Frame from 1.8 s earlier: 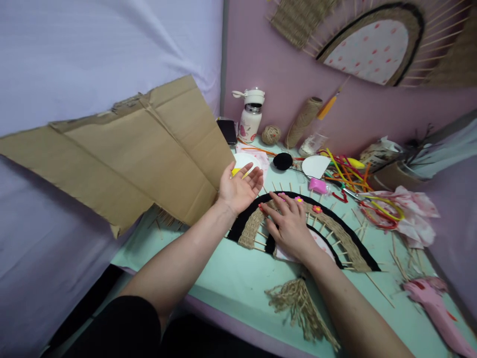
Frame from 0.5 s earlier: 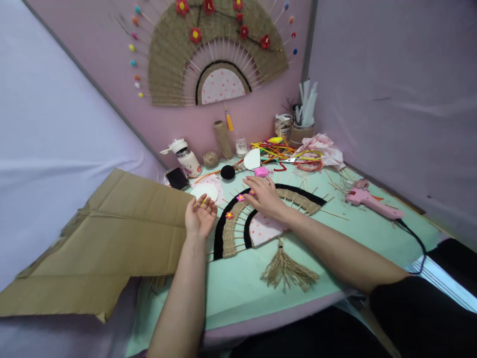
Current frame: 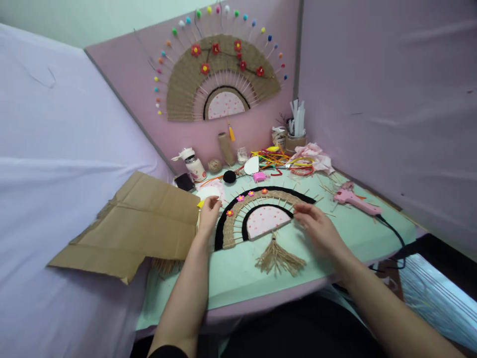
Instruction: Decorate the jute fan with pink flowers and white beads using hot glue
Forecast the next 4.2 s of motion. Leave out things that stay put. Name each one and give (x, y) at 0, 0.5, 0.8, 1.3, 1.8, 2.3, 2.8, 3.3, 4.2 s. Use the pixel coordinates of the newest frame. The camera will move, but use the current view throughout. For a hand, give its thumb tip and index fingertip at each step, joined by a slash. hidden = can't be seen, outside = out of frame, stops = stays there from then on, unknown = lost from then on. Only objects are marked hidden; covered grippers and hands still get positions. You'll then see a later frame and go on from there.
jute fan with black trim and tassel: (262, 211) (261, 208) (260, 207) (276, 196) (255, 169) (233, 178) (241, 185) (261, 244) (241, 231)
left hand: (222, 201)/(219, 198) (233, 211)/(227, 203) (231, 210)/(226, 202) (194, 202)/(194, 199) (234, 215)/(234, 204) (220, 206)/(226, 200) (228, 207)/(234, 206) (243, 261)/(249, 261) (240, 256)/(244, 254)
right hand: (295, 214)/(296, 206) (291, 208)/(286, 208) (275, 210)/(275, 207) (296, 217)/(311, 219) (273, 194)/(283, 191) (246, 210)/(246, 202) (252, 249)/(243, 240) (300, 247)/(278, 238) unknown

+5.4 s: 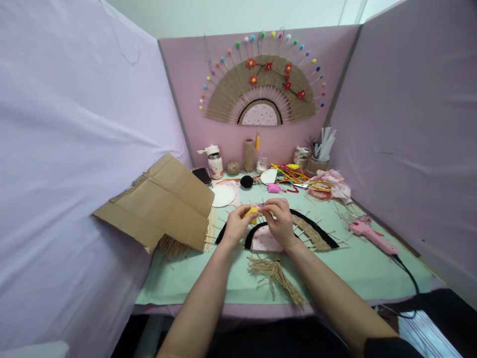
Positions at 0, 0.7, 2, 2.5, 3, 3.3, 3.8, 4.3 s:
small yellow clay packet: (252, 212) (253, 216) (256, 221) (258, 220) (258, 221) stops

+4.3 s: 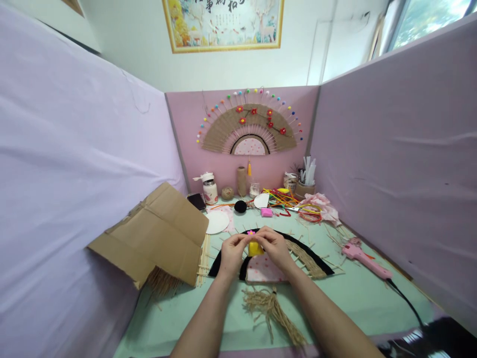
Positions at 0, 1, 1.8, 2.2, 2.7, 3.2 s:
small yellow clay packet: (255, 248) (258, 232) hidden hidden hidden hidden
left hand: (251, 236)/(252, 239) (235, 228)/(238, 232) (241, 232)/(246, 239) (243, 234)/(249, 240) (241, 233)/(243, 232) (274, 270)/(272, 257)
right hand: (255, 235)/(252, 241) (259, 215)/(257, 213) unknown

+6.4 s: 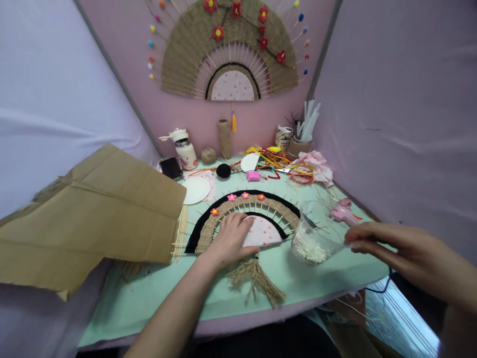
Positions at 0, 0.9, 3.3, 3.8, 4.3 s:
jute fan with black trim and tassel: (246, 220) (244, 182) (228, 178) (234, 184) (244, 197)
clear plastic cup of white beads: (316, 237) (281, 238) stops
black yarn ball: (223, 171) hidden hidden hidden (244, 189)
left hand: (259, 248)/(255, 221) (249, 205)/(248, 186) (236, 202)/(230, 181) (242, 207)/(236, 184) (253, 223)/(250, 200)
right hand: (352, 244)/(345, 244) (301, 252)/(288, 244) unknown

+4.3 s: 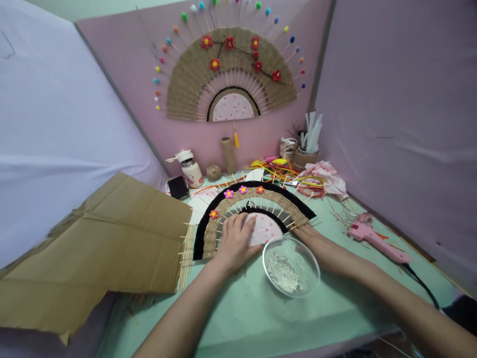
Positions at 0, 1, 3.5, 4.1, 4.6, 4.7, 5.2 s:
clear plastic cup of white beads: (291, 266) (291, 266) (298, 282) (290, 276) stops
pink hot glue gun: (376, 240) (376, 240) (376, 240) (367, 232) (392, 217) (399, 209) (318, 228)
left hand: (261, 246)/(256, 220) (264, 251)/(259, 228) (286, 273)/(285, 283) (257, 209)/(255, 204) (253, 215)/(248, 213) (254, 217)/(250, 214) (255, 222)/(252, 219)
right hand: (291, 244)/(280, 225) (318, 262)/(302, 250) (290, 298)/(286, 254) (366, 234)/(373, 228) (391, 228)/(387, 224) (395, 221)/(389, 216) (322, 235)/(305, 235)

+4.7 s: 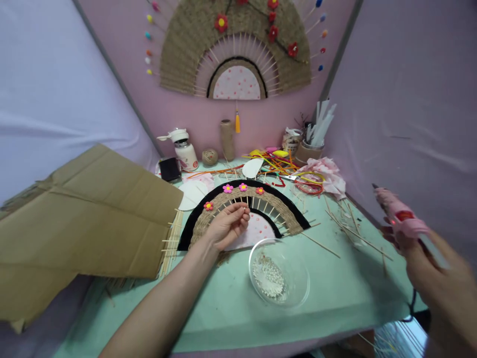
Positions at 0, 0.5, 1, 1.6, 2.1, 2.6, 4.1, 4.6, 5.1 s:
pink hot glue gun: (400, 216) (314, 227) (297, 228) (295, 231) (292, 232) (293, 233) (312, 232) (366, 241) (357, 249)
left hand: (246, 209)/(243, 206) (248, 215)/(244, 211) (247, 216)/(244, 212) (244, 214)/(242, 213) (245, 212)/(245, 215) (246, 214)/(246, 215) (246, 212)/(246, 215) (220, 169)/(216, 170) (228, 171)/(222, 170)
right hand: (395, 227)/(387, 221) (317, 235)/(298, 232) (301, 238)/(289, 237) (300, 240)/(289, 241) (298, 244)/(288, 244) (298, 244)/(287, 243) (309, 241)/(294, 236) (358, 244)/(344, 229) (360, 255)/(347, 265)

